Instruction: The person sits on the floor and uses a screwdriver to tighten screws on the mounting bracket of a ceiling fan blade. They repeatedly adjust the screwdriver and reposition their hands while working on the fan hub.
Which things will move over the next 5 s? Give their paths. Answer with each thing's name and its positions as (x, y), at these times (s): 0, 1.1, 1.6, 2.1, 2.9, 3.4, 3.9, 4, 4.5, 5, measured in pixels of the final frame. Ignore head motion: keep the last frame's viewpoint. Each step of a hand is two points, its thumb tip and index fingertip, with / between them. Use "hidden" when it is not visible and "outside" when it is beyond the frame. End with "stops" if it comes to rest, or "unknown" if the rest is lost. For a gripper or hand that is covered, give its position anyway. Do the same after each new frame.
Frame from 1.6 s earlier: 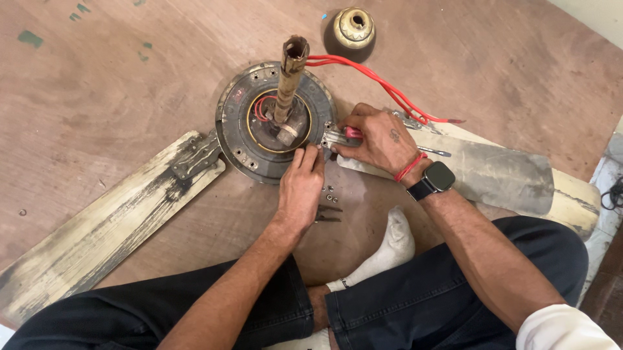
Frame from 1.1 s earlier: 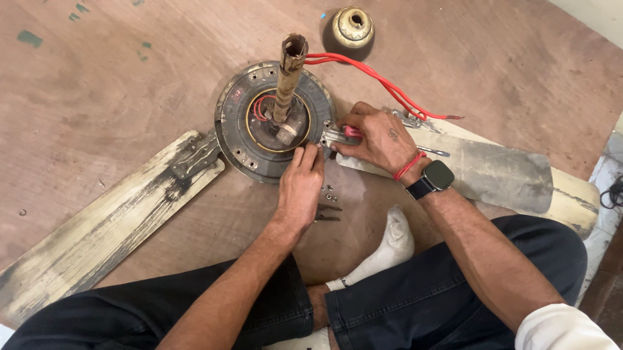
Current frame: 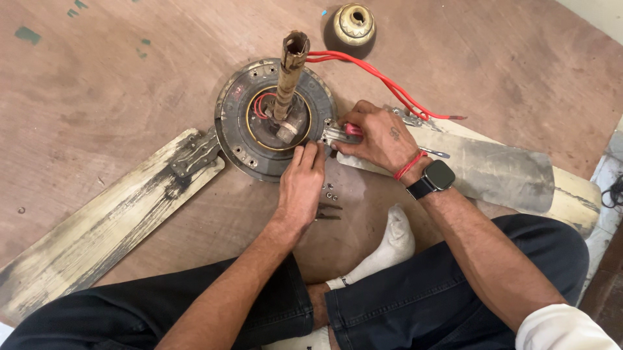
right hand: (338, 147)/(344, 125) (335, 131)/(334, 119) (335, 131)/(329, 119) (332, 130)/(333, 120) (333, 129)/(333, 120) (328, 128)/(333, 120) (332, 128)/(334, 119) (331, 127)/(333, 118) (333, 129)/(331, 119) (327, 129)/(331, 120)

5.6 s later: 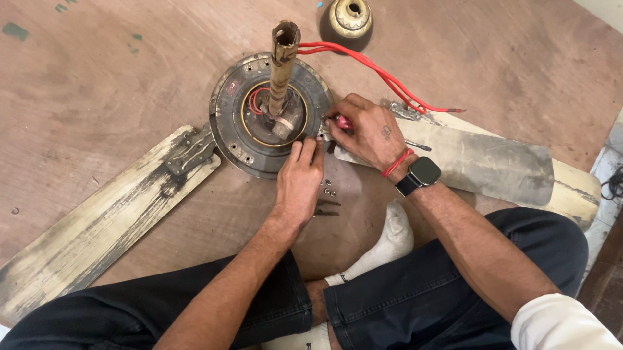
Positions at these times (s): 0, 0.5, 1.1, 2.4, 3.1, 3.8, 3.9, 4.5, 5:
red-handled screwdriver: (343, 122) (342, 121) (343, 121) (343, 120) (363, 103) (353, 101) stops
right hand: (331, 123)/(331, 115) (328, 124)/(330, 115) (329, 124)/(330, 114) (327, 123)/(330, 114) (360, 90)/(355, 59) (358, 97)/(363, 76) (355, 98)/(362, 76) (353, 98)/(358, 76) (357, 93)/(370, 63)

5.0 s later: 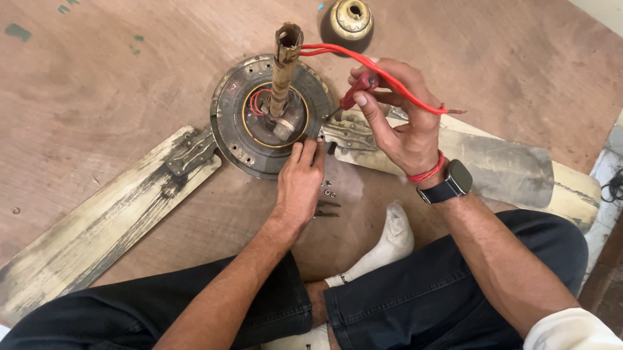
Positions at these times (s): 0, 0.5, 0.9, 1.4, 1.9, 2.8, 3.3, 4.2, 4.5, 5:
red-handled screwdriver: (351, 97) (343, 98) (343, 100) (343, 98) (345, 99) (346, 100) (347, 100) (342, 102) (337, 108) (338, 110)
right hand: (358, 93)/(371, 63) (356, 97)/(360, 79) (356, 99)/(360, 81) (355, 101)/(364, 80) (353, 99)/(370, 82) (356, 96)/(369, 86) (356, 95)/(370, 89) (349, 111)/(355, 99) (339, 123)/(346, 114) (341, 126)/(347, 117)

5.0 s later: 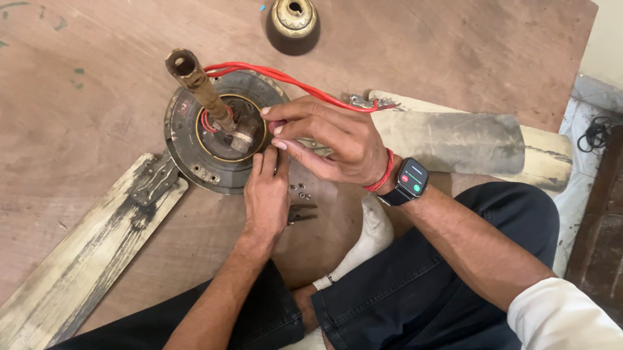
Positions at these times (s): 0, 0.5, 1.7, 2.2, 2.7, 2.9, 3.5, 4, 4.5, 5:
red-handled screwdriver: (274, 126) (273, 127) (274, 132) (265, 148) (264, 147) (263, 147) (264, 150) (264, 146) (279, 128) (287, 119)
left hand: (277, 182)/(283, 146) (276, 185)/(283, 149) (367, 220)/(349, 218) (398, 220)/(402, 178) (374, 224)/(410, 187) (372, 221)/(417, 190) (373, 223)/(412, 186) (399, 218)/(381, 200) (304, 177)/(295, 161) (296, 182)/(280, 146)
right hand: (282, 142)/(284, 133) (280, 143)/(281, 132) (279, 149)/(282, 138) (271, 167)/(271, 154) (274, 168)/(272, 155) (272, 168)/(270, 155) (271, 169)/(272, 158) (270, 165)/(270, 155) (288, 140)/(288, 132) (286, 131)/(298, 116)

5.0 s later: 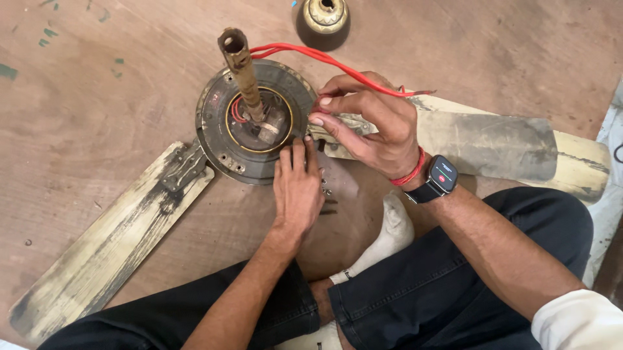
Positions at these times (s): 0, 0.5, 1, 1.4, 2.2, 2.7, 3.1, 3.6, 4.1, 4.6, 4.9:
red-handled screwdriver: (319, 106) (322, 108) (321, 106) (320, 105) (323, 101) (325, 99) (325, 99) (325, 98) (325, 99) (319, 119) (323, 117)
right hand: (317, 118)/(330, 103) (322, 119)/(331, 105) (322, 116)/(329, 101) (328, 114)/(332, 100) (331, 106)/(336, 89) (327, 106)/(338, 87) (330, 102)/(338, 86) (329, 103)/(337, 85) (336, 100)/(338, 84) (333, 127)/(322, 113) (338, 126)/(330, 108)

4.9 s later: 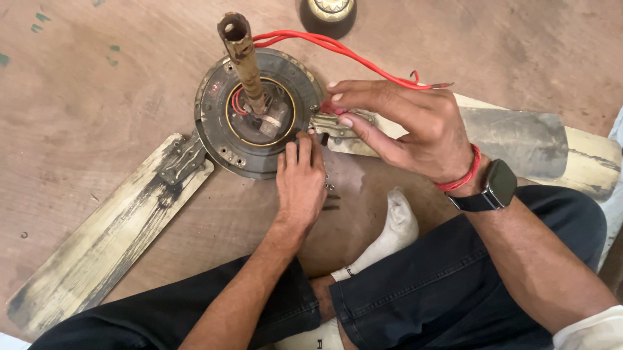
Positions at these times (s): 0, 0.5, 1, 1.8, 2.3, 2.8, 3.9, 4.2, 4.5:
red-handled screwdriver: (330, 108) (338, 95) (340, 94) (341, 92) (341, 92) (339, 96) (335, 98) stops
right hand: (346, 118)/(338, 99) (352, 100)/(362, 79) (352, 105)/(361, 73) (354, 101)/(362, 67) (359, 98)/(364, 72) (355, 102)/(356, 85) (350, 105)/(353, 88) (345, 110)/(354, 94) (342, 111)/(353, 91)

